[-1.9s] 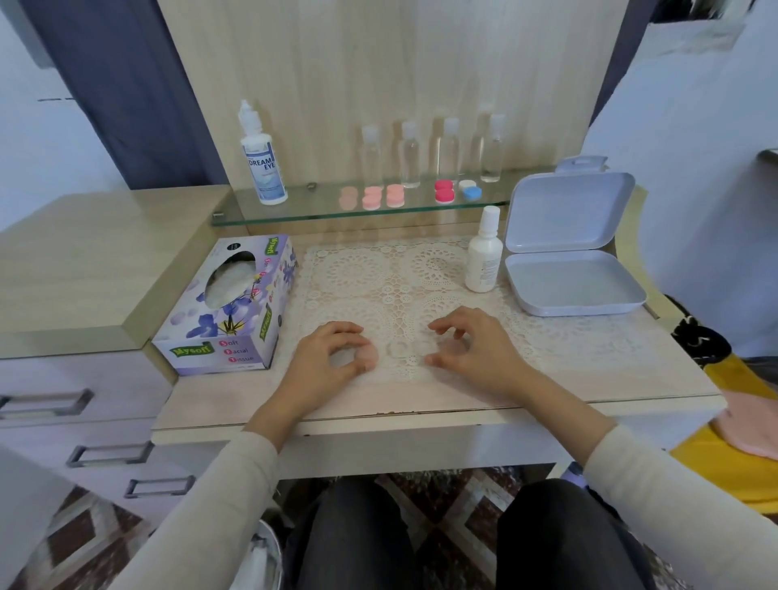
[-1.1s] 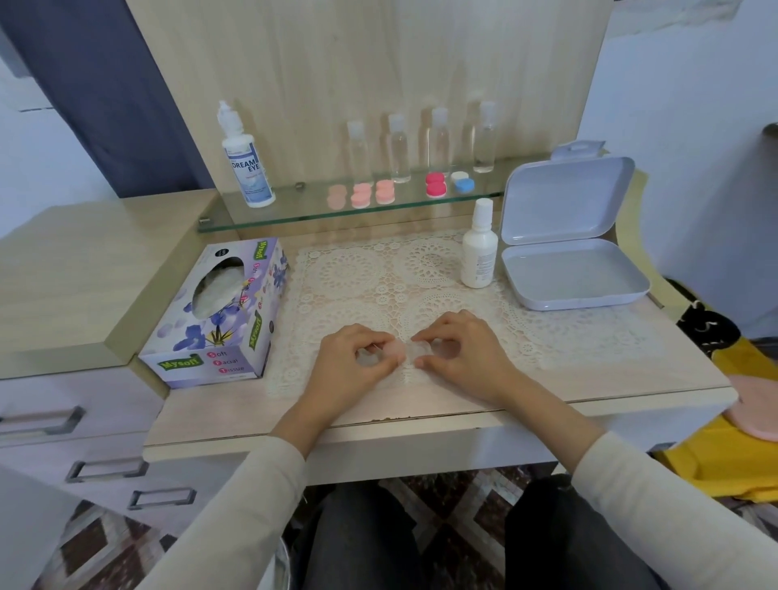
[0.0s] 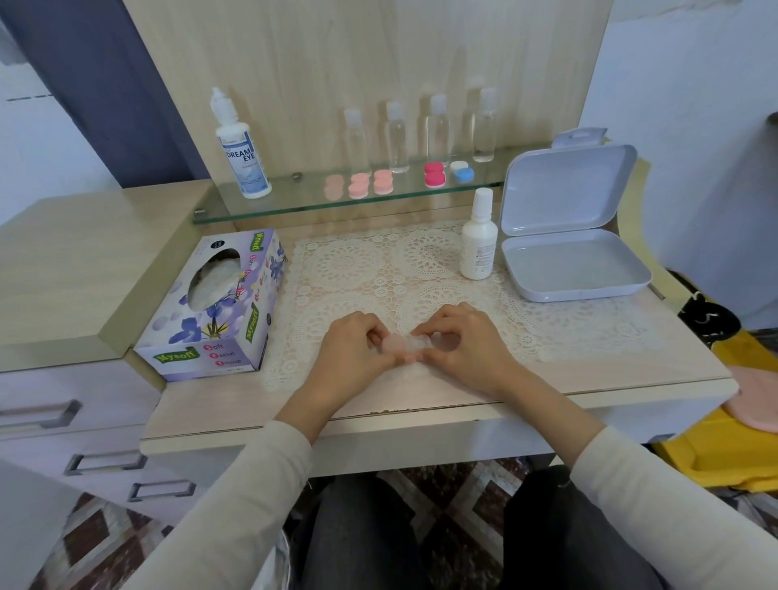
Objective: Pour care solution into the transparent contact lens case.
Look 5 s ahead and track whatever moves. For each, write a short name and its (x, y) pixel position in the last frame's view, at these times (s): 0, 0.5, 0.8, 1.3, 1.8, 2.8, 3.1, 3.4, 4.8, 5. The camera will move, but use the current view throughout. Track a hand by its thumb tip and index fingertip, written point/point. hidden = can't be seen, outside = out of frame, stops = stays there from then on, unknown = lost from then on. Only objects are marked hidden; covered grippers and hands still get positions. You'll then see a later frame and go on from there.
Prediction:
transparent contact lens case: (407, 346) (406, 346) (407, 347) (406, 348) (405, 349) (406, 349) (407, 347) (413, 307) (405, 179) (405, 180)
pale pink lens case cap: (394, 344) (394, 345) (394, 344) (393, 345) (395, 345) (394, 346) (394, 344) (402, 304) (404, 173) (405, 173)
pale pink lens case cap: hidden hidden (447, 341) (434, 331) (417, 343) (419, 345) (418, 345) (425, 310) (407, 184) (406, 183)
left hand: (416, 355)/(392, 340) (400, 351)/(403, 326) (404, 356)/(399, 322) (401, 355)/(398, 329) (401, 355)/(400, 332) (400, 355)/(398, 332) (398, 354)/(397, 328) (373, 320)/(366, 291) (353, 320)/(340, 295) (353, 320)/(341, 295)
right hand: (409, 350)/(408, 331) (409, 351)/(409, 330) (431, 352)/(426, 314) (437, 331)/(415, 320) (412, 337)/(432, 336) (418, 337)/(418, 342) (423, 337)/(403, 333) (424, 310)/(413, 303) (401, 181)/(418, 178) (393, 168)/(421, 177)

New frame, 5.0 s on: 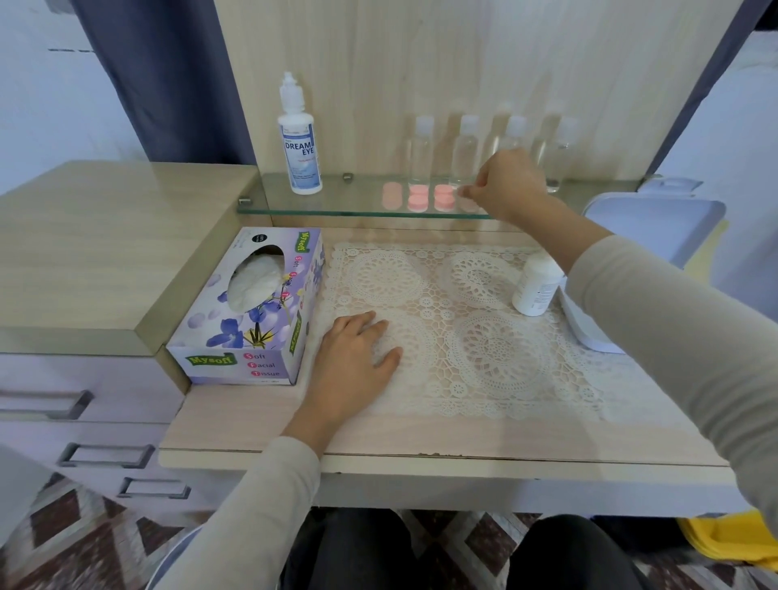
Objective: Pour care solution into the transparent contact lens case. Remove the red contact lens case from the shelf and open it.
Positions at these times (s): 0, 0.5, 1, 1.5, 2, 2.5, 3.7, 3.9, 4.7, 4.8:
white contact lens case base: hidden (500, 207) (500, 199) (500, 191) (476, 322) (463, 374) (462, 386) stops
red lens case cap: hidden (496, 191) (497, 187) (498, 183) (462, 314) (449, 371) (449, 380) (450, 381) (410, 384) (416, 388)
red lens case cap: hidden (501, 202) (498, 236) (494, 275) (490, 321) (478, 367) (477, 377) stops
left hand: (398, 342)/(385, 311) (398, 341)/(385, 310) (397, 341)/(384, 310) (397, 341)/(384, 310) (398, 346)/(385, 324) (452, 371)/(454, 341) (471, 391)/(453, 352) (443, 385)/(467, 345) (437, 395)/(423, 355) (450, 395)/(436, 356)
right hand: (459, 186)/(488, 200) (495, 197)/(509, 188) (499, 199)/(496, 195) (495, 188)/(497, 179) (485, 323)/(472, 315) (472, 368)/(461, 357) (466, 384)/(460, 364) stops

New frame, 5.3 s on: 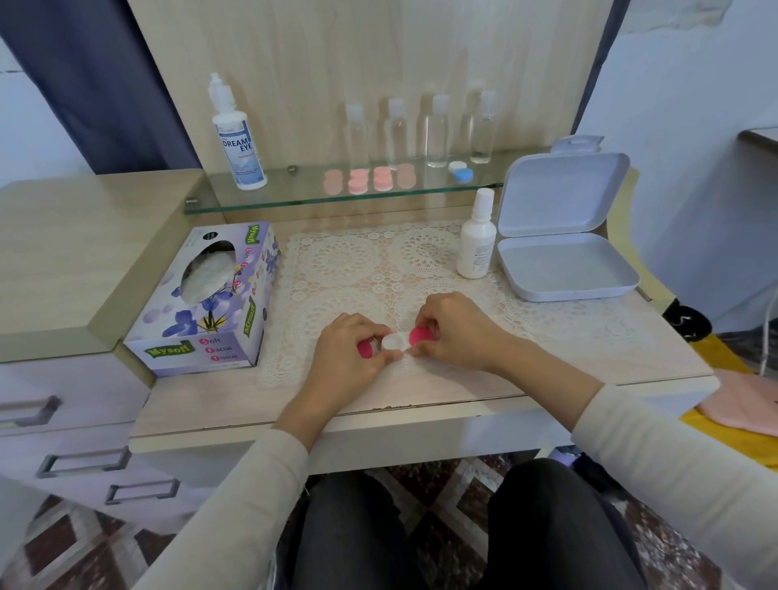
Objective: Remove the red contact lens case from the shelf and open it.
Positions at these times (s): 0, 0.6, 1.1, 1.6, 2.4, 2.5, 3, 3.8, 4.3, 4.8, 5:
white contact lens case base: (405, 341) (406, 342) (406, 342) (407, 341) (408, 341) (408, 341) (407, 340) (466, 294) (567, 255) (549, 256) (551, 254)
red lens case cap: (421, 336) (420, 336) (422, 337) (422, 337) (451, 335) stops
left hand: (403, 349)/(395, 331) (403, 349)/(393, 332) (401, 349)/(393, 331) (402, 350)/(392, 328) (399, 349)/(394, 326) (399, 348)/(394, 325) (400, 348)/(393, 326) (422, 321)/(409, 297) (482, 335)/(474, 300) stops
right hand: (406, 346)/(422, 331) (408, 346)/(424, 330) (407, 337)/(430, 329) (407, 340)/(423, 326) (444, 335)/(443, 327) (443, 336)/(441, 321) (416, 349)/(412, 327) (474, 310)/(476, 293) (574, 263)/(582, 250) (560, 255)/(549, 240) (554, 251)/(541, 238)

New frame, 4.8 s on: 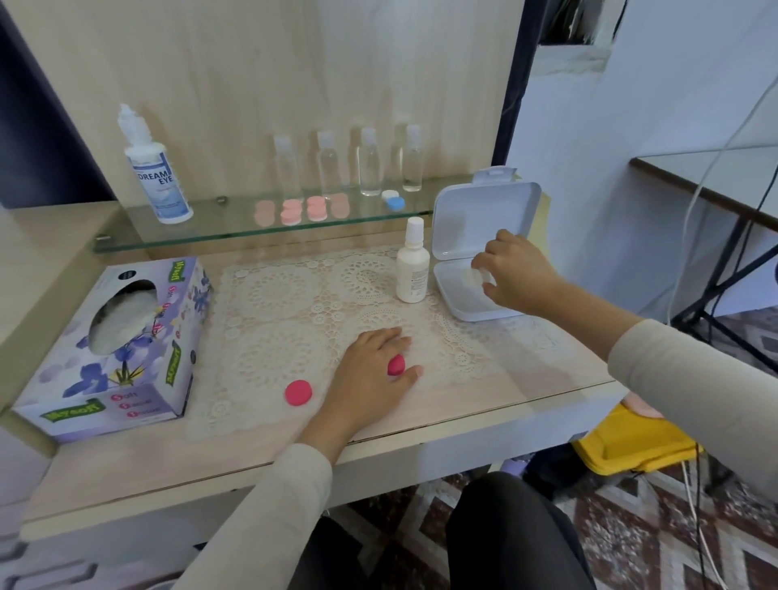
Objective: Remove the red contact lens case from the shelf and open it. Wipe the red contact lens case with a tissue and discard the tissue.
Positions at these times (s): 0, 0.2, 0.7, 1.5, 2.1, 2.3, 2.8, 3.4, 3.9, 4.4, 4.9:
white contact lens case base: (480, 277) (482, 275) (484, 270) (488, 273) (386, 320) (348, 346) (332, 368) stops
left hand: (421, 361)/(412, 327) (421, 360)/(412, 327) (421, 360)/(412, 328) (420, 359)/(411, 327) (348, 357)/(334, 327) (318, 381)/(293, 341) (300, 367)/(284, 327) (122, 311)/(130, 301) (143, 327)/(150, 307) (135, 319)/(129, 322) (121, 287)/(115, 292)
right hand: (489, 276)/(478, 262) (483, 273)/(471, 261) (500, 282)/(482, 269) (497, 279)/(483, 265) (397, 331)/(397, 313) (359, 351)/(359, 338) (332, 335)/(329, 318) (253, 337)/(256, 323) (249, 338)/(245, 312) stops

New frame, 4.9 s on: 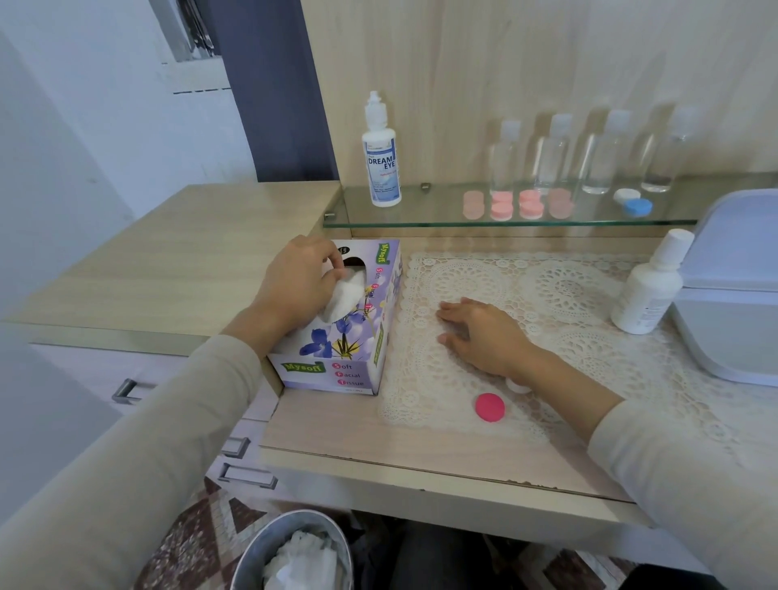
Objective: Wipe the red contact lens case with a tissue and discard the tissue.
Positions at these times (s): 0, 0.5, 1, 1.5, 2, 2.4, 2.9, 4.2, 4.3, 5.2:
white tissue: (345, 294) (350, 292) (345, 299) (348, 297) (338, 295) (339, 297) (352, 241) (559, 353) (558, 383) (531, 399)
left hand: (344, 263)/(338, 267) (353, 295)/(339, 293) (337, 288)/(356, 278) (340, 303)/(334, 304) (334, 266)/(347, 270) (310, 301)/(326, 285) (348, 188)/(350, 183) (501, 350)/(514, 337) (496, 352)/(513, 339) (532, 354)/(538, 341)
right hand: (436, 333)/(434, 303) (436, 333)/(434, 304) (436, 334)/(433, 306) (436, 334)/(434, 305) (436, 334)/(433, 306) (437, 334)/(434, 306) (437, 333)/(434, 304) (611, 362)/(602, 350) (620, 369)/(608, 372) (540, 385)/(551, 366)

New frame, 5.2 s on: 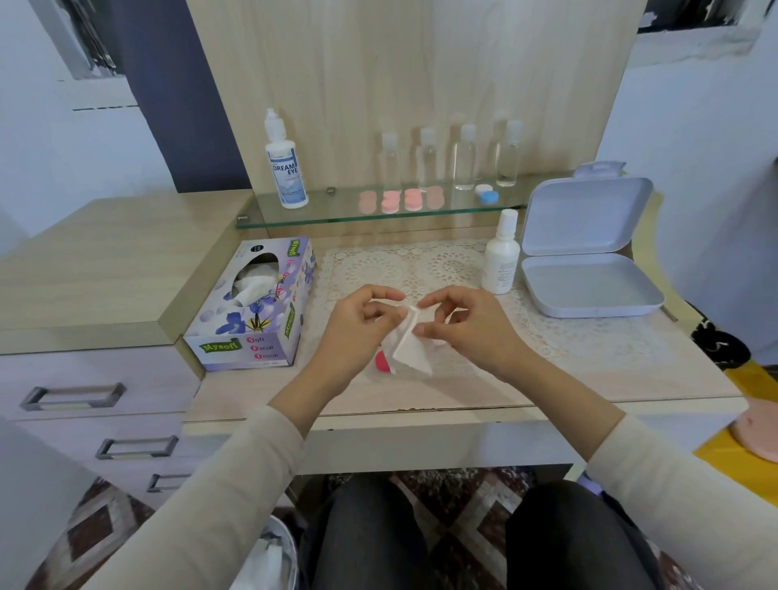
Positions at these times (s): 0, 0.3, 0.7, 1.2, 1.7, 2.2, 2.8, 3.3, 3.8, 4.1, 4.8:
white contact lens case base: (416, 343) (416, 343) (416, 343) (429, 338) (432, 340) (428, 343) (426, 343) (425, 344) (425, 344) (425, 341) (454, 330)
white tissue: (406, 339) (408, 331) (373, 325) (400, 332) (406, 334) (410, 339) (408, 338) (407, 339) (406, 341) (394, 328) (424, 330)
left hand: (404, 305)/(406, 294) (415, 329)/(388, 298) (367, 307)/(364, 300) (396, 325)/(387, 303) (420, 354)/(414, 345) (406, 348)/(409, 347) (404, 345)/(408, 341) (399, 347)/(406, 339) (393, 349)/(405, 339) (398, 334)/(404, 329) (418, 319)/(422, 320)
right hand: (414, 330)/(420, 314) (416, 315)/(428, 327) (438, 335)/(437, 307) (432, 343)/(420, 328) (431, 347)/(425, 331) (435, 352)/(427, 334) (433, 352)/(425, 335) (434, 354)/(425, 336) (432, 355)/(424, 336) (434, 351)/(427, 332) (434, 330)/(428, 307)

